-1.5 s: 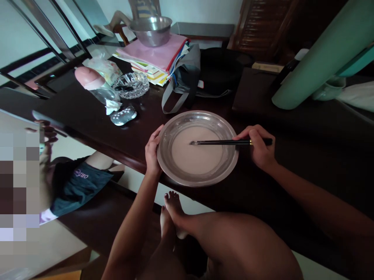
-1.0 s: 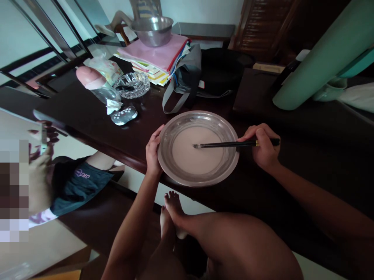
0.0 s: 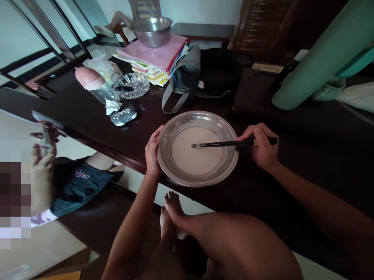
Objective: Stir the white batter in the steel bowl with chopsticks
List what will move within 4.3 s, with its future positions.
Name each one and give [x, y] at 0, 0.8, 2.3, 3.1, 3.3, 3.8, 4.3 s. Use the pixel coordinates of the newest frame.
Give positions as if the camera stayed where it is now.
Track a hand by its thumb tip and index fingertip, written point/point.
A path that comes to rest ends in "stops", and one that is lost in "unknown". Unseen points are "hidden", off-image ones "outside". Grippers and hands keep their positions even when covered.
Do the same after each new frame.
right hand: [254, 129]/[243, 139] [257, 129]/[244, 140] [252, 130]/[242, 140] [253, 129]/[242, 139] [251, 130]/[241, 140] [256, 127]/[244, 138] [262, 126]/[249, 138]

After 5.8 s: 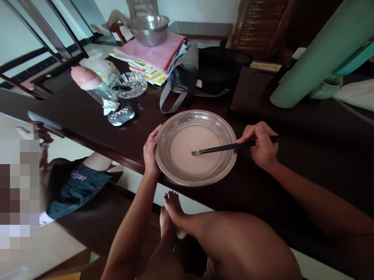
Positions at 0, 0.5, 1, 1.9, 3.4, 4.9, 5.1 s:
right hand: [257, 126]/[246, 139] [249, 128]/[237, 139] [257, 126]/[244, 138] [257, 129]/[246, 141] [260, 127]/[247, 140] [256, 128]/[244, 139] [257, 128]/[244, 139]

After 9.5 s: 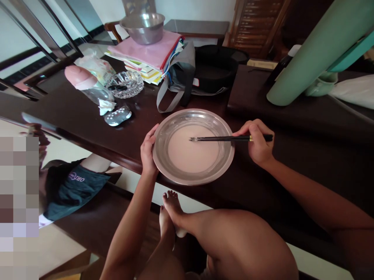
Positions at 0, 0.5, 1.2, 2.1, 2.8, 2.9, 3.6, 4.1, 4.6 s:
pair of black chopsticks: [231, 138] [229, 144] [232, 145] [229, 140] [226, 143] [232, 140] [230, 138] [232, 146] [224, 145]
right hand: [250, 125]/[238, 137] [250, 126]/[238, 137] [252, 125]/[241, 138] [249, 127]/[236, 138] [245, 128]/[234, 140] [253, 125]/[240, 138] [248, 126]/[238, 137] [252, 125]/[240, 138] [240, 132]/[231, 142]

